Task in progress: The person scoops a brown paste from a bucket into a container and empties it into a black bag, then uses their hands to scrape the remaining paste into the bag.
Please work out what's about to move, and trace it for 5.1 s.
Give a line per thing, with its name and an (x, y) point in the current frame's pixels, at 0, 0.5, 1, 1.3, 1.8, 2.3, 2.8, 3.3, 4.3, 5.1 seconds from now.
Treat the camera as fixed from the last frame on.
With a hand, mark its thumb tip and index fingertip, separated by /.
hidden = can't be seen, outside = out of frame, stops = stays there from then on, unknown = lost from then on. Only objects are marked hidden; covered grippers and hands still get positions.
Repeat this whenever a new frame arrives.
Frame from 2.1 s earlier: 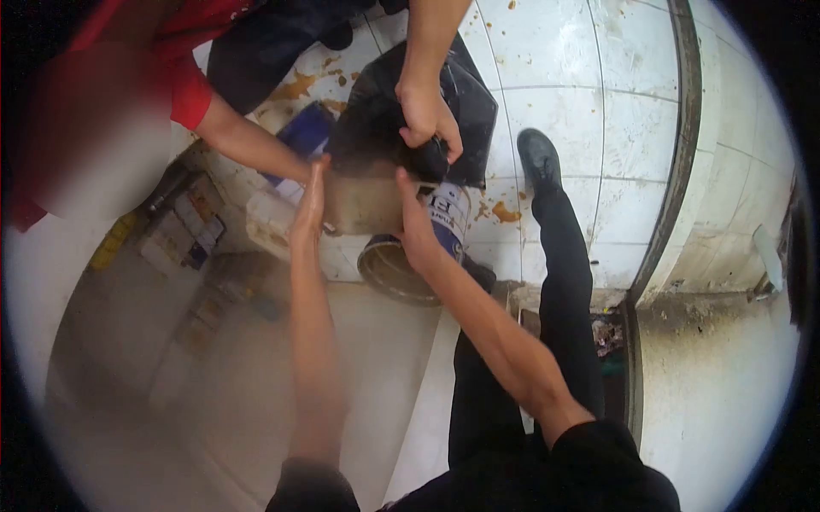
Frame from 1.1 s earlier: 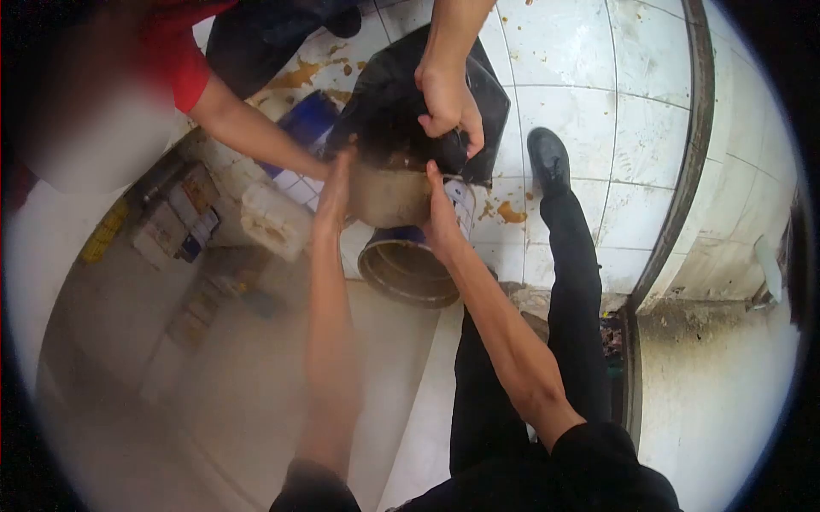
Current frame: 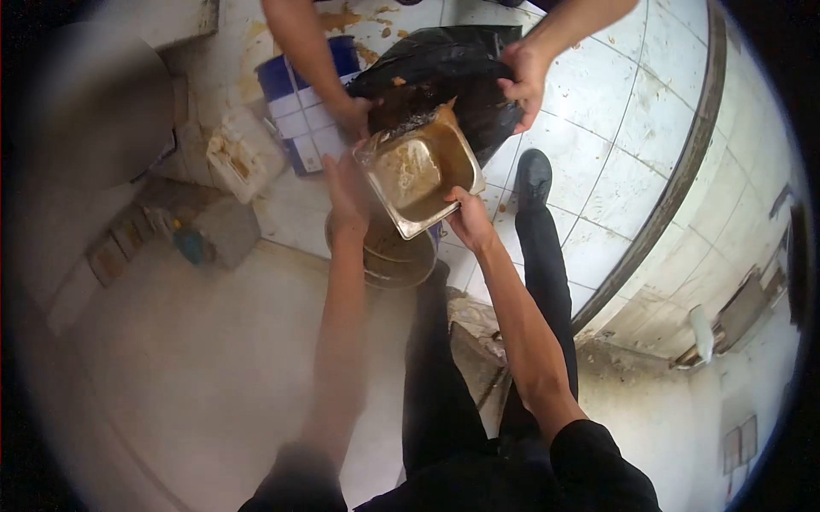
square metal container: (419, 173) (435, 231) (398, 225) (411, 190) (415, 197) (408, 200) (408, 207) (392, 262) (422, 157) (415, 149)
left hand: (324, 158)/(360, 143) (335, 272)/(350, 262) (339, 267)/(335, 266) (342, 255)/(330, 252) (346, 251)/(335, 246) (346, 252)/(338, 245) (344, 252)/(341, 244) (356, 282)/(365, 266) (399, 115)/(383, 139) (397, 93)/(367, 109)
right hand: (447, 193)/(442, 187) (453, 257)/(442, 245) (389, 221)/(398, 201) (412, 189)/(422, 170) (404, 199)/(407, 181) (397, 195)/(401, 178) (417, 205)/(415, 193) (414, 270)/(412, 257) (464, 142)/(427, 156) (461, 133)/(418, 153)

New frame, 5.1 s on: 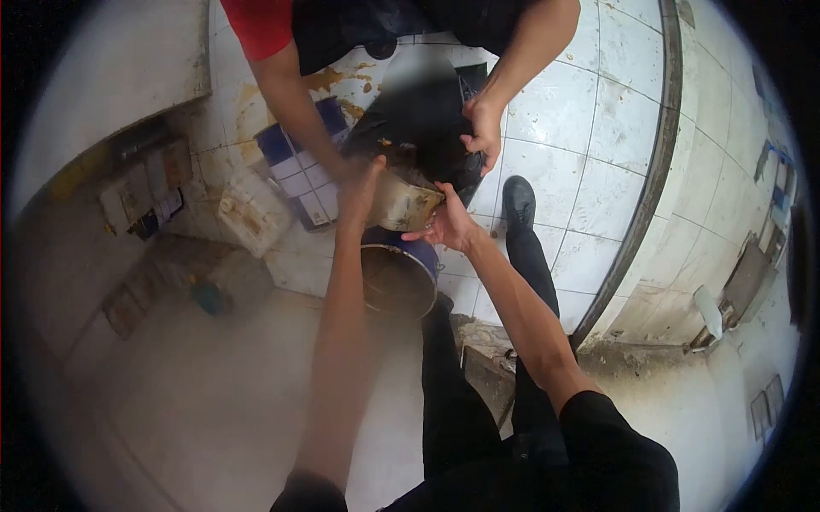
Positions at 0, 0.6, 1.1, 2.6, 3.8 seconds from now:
left hand: (383, 157)/(360, 170) (360, 154)/(354, 168) (353, 156)/(347, 168) (357, 162)/(361, 173) (361, 178)/(368, 178)
right hand: (441, 182)/(408, 203) (435, 180)/(401, 203) (445, 172)/(406, 201) (438, 179)/(419, 201) (448, 189)/(435, 206)

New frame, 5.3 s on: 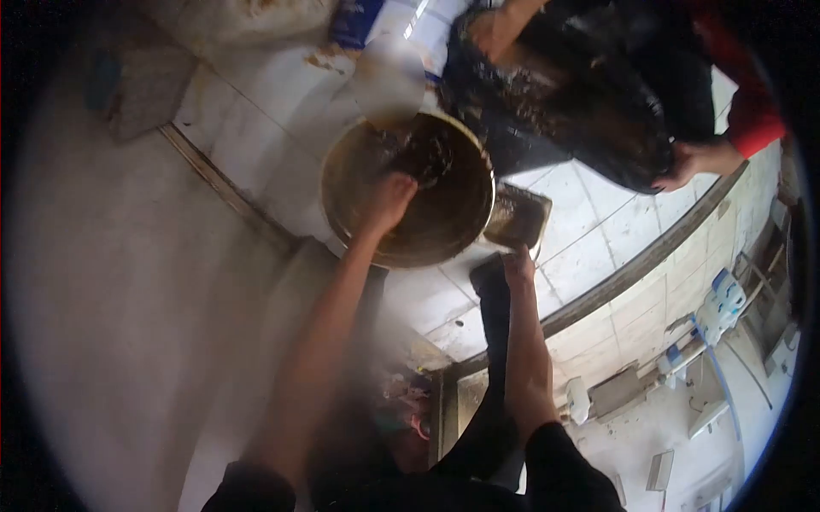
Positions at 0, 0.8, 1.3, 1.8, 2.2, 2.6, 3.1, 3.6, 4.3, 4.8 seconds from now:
left hand: (415, 185)/(412, 185) (334, 181)/(320, 166) (332, 182)/(332, 172) (330, 181)/(328, 171) (333, 180)/(335, 173) (330, 183)/(330, 177) (336, 182)/(334, 173) (341, 191)/(341, 179) (342, 178)/(343, 168) (340, 188)/(340, 177)
right hand: (515, 244)/(512, 242) (428, 169)/(427, 161) (415, 127)/(420, 127) (394, 168)/(402, 161) (390, 141)/(390, 137) (397, 157)/(398, 146) (423, 159)/(424, 156) (420, 190)/(432, 185) (378, 162)/(392, 155) (373, 166)/(370, 169)

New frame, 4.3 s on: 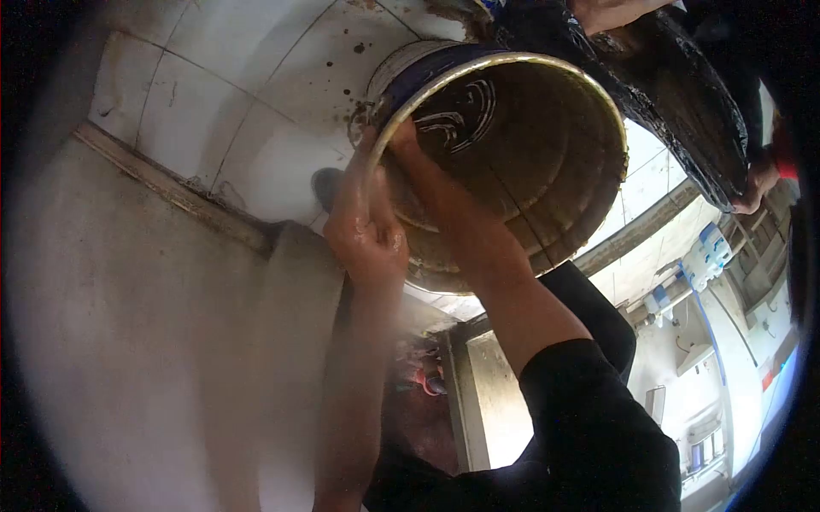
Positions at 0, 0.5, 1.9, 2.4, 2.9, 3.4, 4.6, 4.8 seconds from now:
left hand: (376, 175)/(371, 153) (378, 198)/(367, 171) (377, 202)/(342, 179) (374, 205)/(357, 181) (375, 199)/(356, 173) (370, 206)/(361, 179) (376, 206)/(364, 181) (378, 210)/(368, 185)
right hand: (368, 114)/(384, 103) (403, 136)/(388, 137) (641, 55)/(641, 35) (652, 76)/(653, 64) (633, 156)/(619, 141) (429, 81)/(431, 73) (395, 125)/(374, 139) (405, 151)/(375, 160)

